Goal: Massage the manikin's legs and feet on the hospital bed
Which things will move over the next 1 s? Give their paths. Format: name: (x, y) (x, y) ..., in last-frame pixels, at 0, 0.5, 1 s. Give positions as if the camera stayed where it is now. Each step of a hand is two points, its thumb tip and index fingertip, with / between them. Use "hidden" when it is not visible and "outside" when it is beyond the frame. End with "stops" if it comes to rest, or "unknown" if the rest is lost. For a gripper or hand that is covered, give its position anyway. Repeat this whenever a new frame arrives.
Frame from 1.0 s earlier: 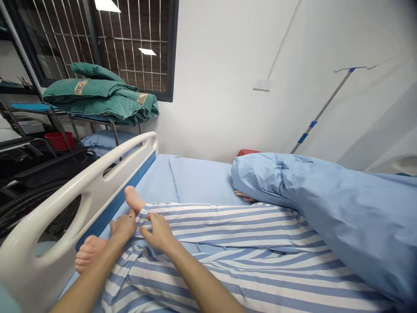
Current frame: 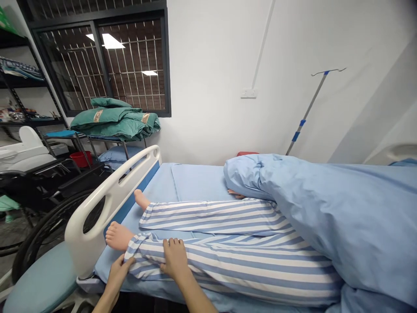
manikin leg in striped pajamas: (218, 265) (218, 265) (212, 252)

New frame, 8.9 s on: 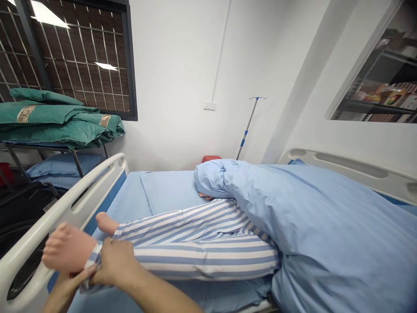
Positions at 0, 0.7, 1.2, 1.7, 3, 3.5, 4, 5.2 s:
manikin leg in striped pajamas: (179, 223) (179, 223) (179, 223) (179, 223) (179, 223) (179, 223) (179, 223) (189, 216)
manikin leg in striped pajamas: (186, 260) (207, 224) (183, 259) (190, 280) (191, 273) stops
left hand: (97, 253)/(95, 232) (138, 184)/(129, 167) (90, 250)/(95, 246) (105, 251)/(108, 251) unknown
right hand: (83, 288)/(101, 251) (126, 205)/(133, 186) (84, 274)/(98, 245) (91, 306)/(104, 272) (184, 254)/(185, 256) (184, 255)/(185, 257) (186, 253)/(183, 251) (186, 239)/(185, 240)

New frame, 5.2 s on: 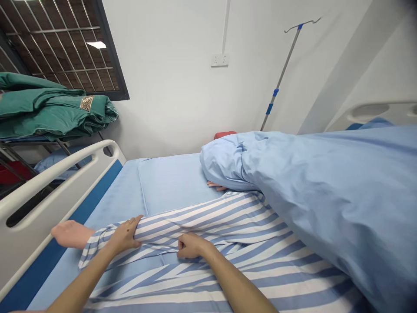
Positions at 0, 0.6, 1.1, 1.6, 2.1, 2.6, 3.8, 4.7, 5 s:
manikin leg in striped pajamas: (182, 226) (187, 220) (182, 213) (196, 185) (202, 179) (187, 199) (203, 171) (184, 200) (184, 202)
left hand: (137, 242)/(142, 217) (113, 237)/(120, 223) (106, 230)/(113, 213) (139, 232)/(140, 220) (161, 234)/(160, 220) (110, 236)/(117, 219) (165, 226)/(162, 216) (99, 243)/(106, 226) unknown
right hand: (181, 256)/(181, 255) (182, 262)/(180, 256) (179, 232)/(177, 223) (189, 215)/(187, 208) (193, 217)/(194, 207) (188, 223)/(189, 218) (202, 207)/(208, 190) (192, 226)/(193, 221) unknown

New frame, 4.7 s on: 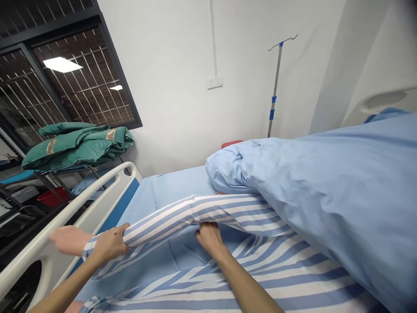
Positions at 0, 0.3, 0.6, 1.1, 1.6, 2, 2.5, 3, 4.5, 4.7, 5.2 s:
manikin leg in striped pajamas: (192, 210) (193, 212) (193, 214) (209, 183) (206, 184) (193, 206) (191, 228) (189, 235) (188, 242) stops
manikin leg in striped pajamas: (205, 293) (205, 293) (205, 293) (205, 293) (205, 293) (205, 293) (205, 293) (205, 293) (205, 293) (205, 293) outside

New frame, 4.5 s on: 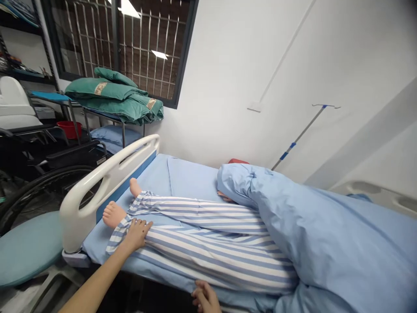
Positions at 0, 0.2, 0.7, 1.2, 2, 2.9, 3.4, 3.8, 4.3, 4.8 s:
manikin leg in striped pajamas: (199, 254) (199, 254) (199, 254) (196, 253) (204, 240) (217, 245) (205, 250) (196, 257) (204, 242) (212, 241)
left hand: (144, 241)/(153, 224) (144, 237)/(151, 226) (145, 236)/(152, 226) (143, 230)/(153, 222) (161, 237)/(168, 222) (172, 251)/(177, 236) (149, 241)/(160, 227) (138, 246)/(151, 232) (152, 234)/(163, 220) (167, 241)/(173, 226)
right hand: (193, 289)/(194, 286) (198, 288)/(200, 283) (195, 275)/(195, 275) (186, 276)/(186, 274) (228, 261)/(225, 243) (238, 267)/(234, 252) (215, 269)/(213, 263) (201, 272)/(199, 273) (223, 271)/(219, 258) (229, 265)/(224, 249)

